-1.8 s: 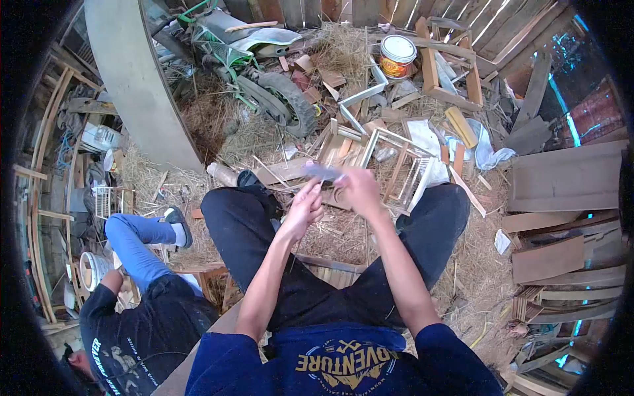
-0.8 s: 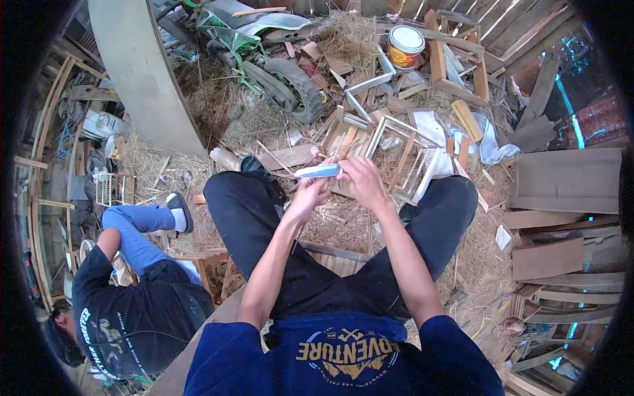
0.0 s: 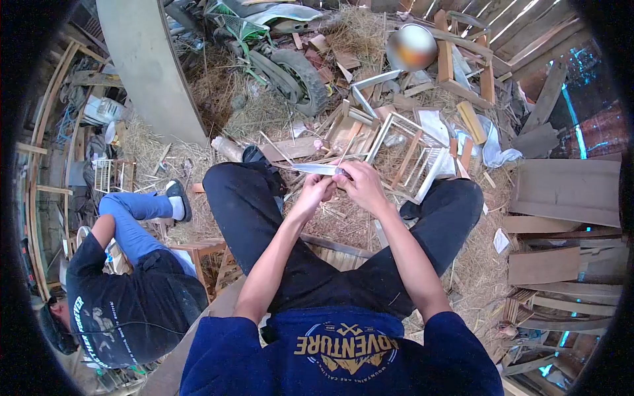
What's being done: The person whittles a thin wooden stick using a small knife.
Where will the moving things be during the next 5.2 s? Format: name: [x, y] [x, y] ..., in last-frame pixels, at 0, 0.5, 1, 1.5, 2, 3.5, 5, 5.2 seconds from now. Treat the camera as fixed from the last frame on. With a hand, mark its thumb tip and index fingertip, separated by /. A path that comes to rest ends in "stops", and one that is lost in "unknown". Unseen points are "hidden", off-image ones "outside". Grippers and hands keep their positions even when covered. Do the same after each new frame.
small knife: [323, 169] [325, 169] [397, 127] [331, 168] [339, 162] [383, 124] [384, 128] [341, 159]
right hand: [334, 179]/[339, 169] [338, 177]/[342, 165] [399, 135]/[398, 135] [341, 178]/[347, 164] [356, 166]/[360, 157] [391, 143]/[392, 148] [388, 140]/[387, 143] [362, 162]/[360, 156]

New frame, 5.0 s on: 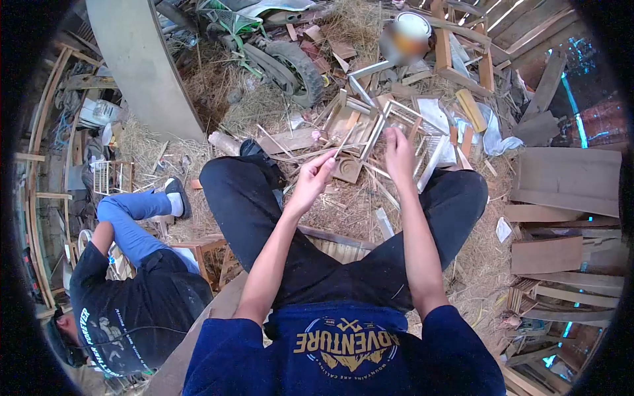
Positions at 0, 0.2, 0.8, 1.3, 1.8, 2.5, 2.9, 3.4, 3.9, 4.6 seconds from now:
small knife: [382, 116] [340, 149] [338, 148] [348, 139] [346, 137] [350, 140] [338, 153] [333, 156] [334, 152] [338, 153]
thin wooden stick: [344, 143] [340, 144] [338, 153] [337, 154] [341, 153] [343, 158] [340, 163] [334, 164] [336, 164] [346, 154]
left hand: [331, 160]/[337, 152] [331, 158]/[335, 150] [332, 163]/[338, 154] [332, 166]/[334, 166] [335, 166]/[333, 165] [337, 170]/[335, 169] [339, 171]/[336, 171] [335, 170]/[331, 170] [337, 168]/[333, 172] [328, 165]/[334, 182]
right hand: [388, 129]/[386, 132] [361, 152]/[358, 145] [354, 151]/[352, 156] [358, 150]/[355, 151] [360, 144]/[360, 147] [363, 148]/[363, 154] [358, 153]/[355, 152] [352, 156]/[353, 156] [347, 157]/[351, 160] [340, 161]/[351, 172]

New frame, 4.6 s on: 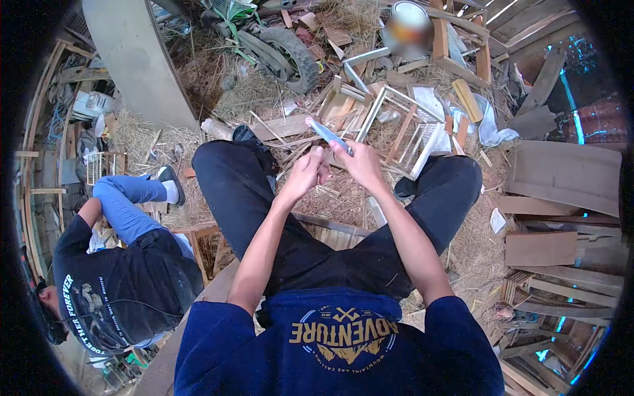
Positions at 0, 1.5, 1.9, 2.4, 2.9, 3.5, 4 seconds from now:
small knife: [331, 137] [361, 119] [356, 121] [354, 123] [365, 109] [354, 115] [341, 129]
left hand: [321, 148]/[326, 166] [327, 160]/[327, 160] [327, 156]/[324, 156] stops
right hand: [333, 144]/[344, 156] [372, 125]/[369, 134] [374, 123]/[372, 136] [367, 129]/[364, 136] [375, 117]/[370, 125] [366, 124]/[363, 131] [355, 134]/[356, 139]

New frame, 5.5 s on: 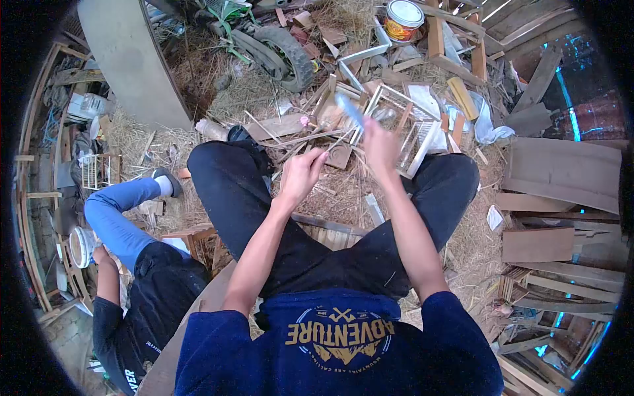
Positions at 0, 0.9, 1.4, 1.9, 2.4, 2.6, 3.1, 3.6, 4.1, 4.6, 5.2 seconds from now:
small knife: [353, 112] [350, 119] [354, 115] [350, 119] [370, 105] [355, 113] [339, 126] [364, 105] [352, 118] [352, 118] [347, 115]
right hand: [366, 123]/[365, 129] [362, 127]/[361, 134] [372, 120]/[369, 126] [363, 123]/[362, 130] [379, 116]/[374, 132] [372, 120]/[367, 134] [351, 133]/[350, 143] [375, 116]/[369, 126] [369, 122]/[366, 135] [362, 125]/[360, 135] [354, 128]/[353, 138]

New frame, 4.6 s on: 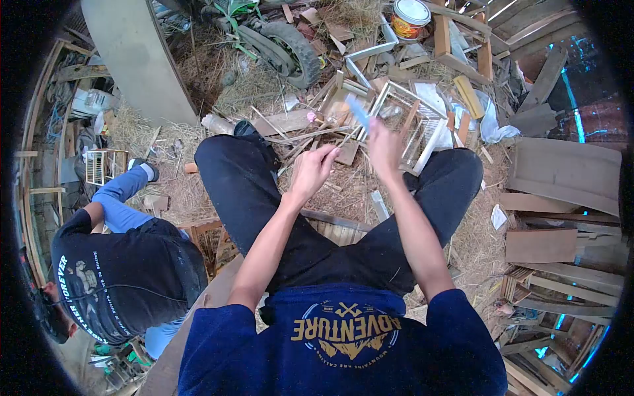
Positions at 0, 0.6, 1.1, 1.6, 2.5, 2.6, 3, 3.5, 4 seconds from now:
small knife: [360, 114] [356, 111] [337, 122] [333, 121] [348, 110] [347, 115] [346, 127] [366, 96] [354, 105]
thin wooden stick: [349, 137] [349, 137] [341, 136] [343, 127] [357, 112] [357, 111] [355, 106] [354, 120] [347, 130]
left hand: [335, 153]/[334, 151] [336, 152]/[334, 153] [333, 148]/[333, 148] [334, 147]/[335, 143] [335, 143]/[336, 150] [335, 143]/[336, 150] [331, 141]/[332, 144] [334, 143]/[336, 141] [329, 147]/[331, 141]
right hand: [370, 121]/[367, 131] [362, 123]/[361, 134] [352, 126]/[351, 135] [345, 130]/[350, 137] [357, 118]/[357, 143] [356, 120]/[357, 145] [351, 123]/[353, 148] [377, 114]/[375, 117] [368, 120]/[366, 121]

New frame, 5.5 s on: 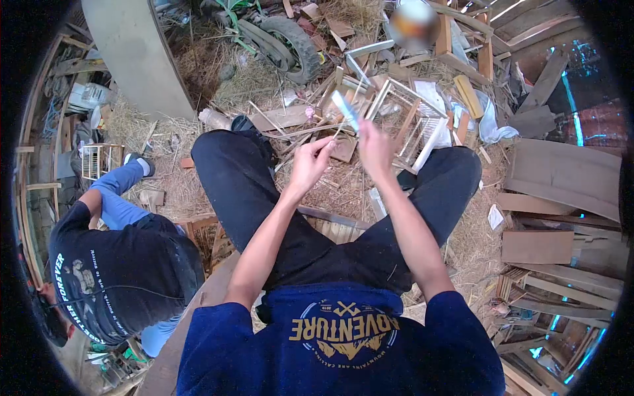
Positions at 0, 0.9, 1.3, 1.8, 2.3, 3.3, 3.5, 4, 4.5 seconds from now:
small knife: [349, 112] [359, 99] [350, 109] [342, 110] [339, 118] [359, 104] [332, 122] [354, 109] [326, 130]
left hand: [333, 145]/[334, 141] [333, 143]/[330, 136] [332, 143]/[334, 140] [333, 144]/[334, 141] [332, 144]/[336, 144] [330, 147]/[333, 137] [327, 148]/[331, 138] [326, 145]/[327, 136] [320, 144]/[322, 136]
right hand: [363, 122]/[362, 128] [368, 111]/[365, 113] [358, 122]/[355, 124] [354, 120]/[353, 118] [353, 127]/[352, 132] [366, 118]/[364, 118] [350, 130]/[351, 132] [366, 117]/[363, 123] [331, 141]/[341, 144]

